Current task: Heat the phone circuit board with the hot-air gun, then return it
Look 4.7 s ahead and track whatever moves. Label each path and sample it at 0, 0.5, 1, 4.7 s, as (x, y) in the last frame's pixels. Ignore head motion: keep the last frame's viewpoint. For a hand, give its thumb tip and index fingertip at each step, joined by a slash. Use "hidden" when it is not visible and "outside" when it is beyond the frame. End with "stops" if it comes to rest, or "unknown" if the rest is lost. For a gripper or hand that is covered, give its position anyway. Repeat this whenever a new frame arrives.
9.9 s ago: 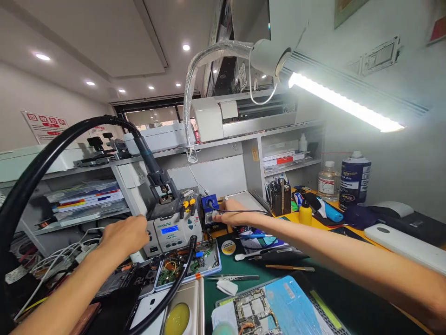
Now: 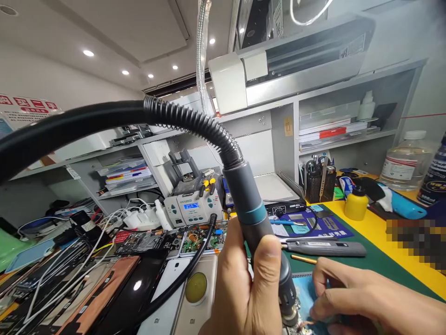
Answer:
grey hot-air gun with teal ring: (256, 228) (256, 230) (260, 230) (250, 234)
left hand: (270, 234)/(257, 222) (262, 230)/(253, 221) (277, 236)/(269, 231) (265, 239)/(266, 232)

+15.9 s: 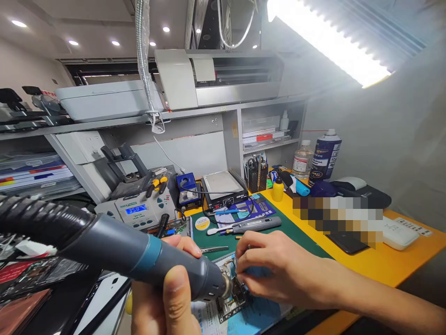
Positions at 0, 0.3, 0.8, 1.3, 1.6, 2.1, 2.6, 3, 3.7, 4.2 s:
grey hot-air gun with teal ring: hidden (156, 260) (157, 260) (152, 262) (150, 261) (155, 261) (155, 262) (149, 265) (158, 259) (165, 259)
right hand: (247, 279)/(238, 280) (244, 284)/(236, 284) (242, 279)/(235, 280) (241, 279)/(233, 279) (243, 279)/(234, 281) (251, 280)/(245, 286) (249, 280)/(246, 287) (246, 278)/(243, 283) (243, 278)/(244, 283) (247, 278)/(248, 283)

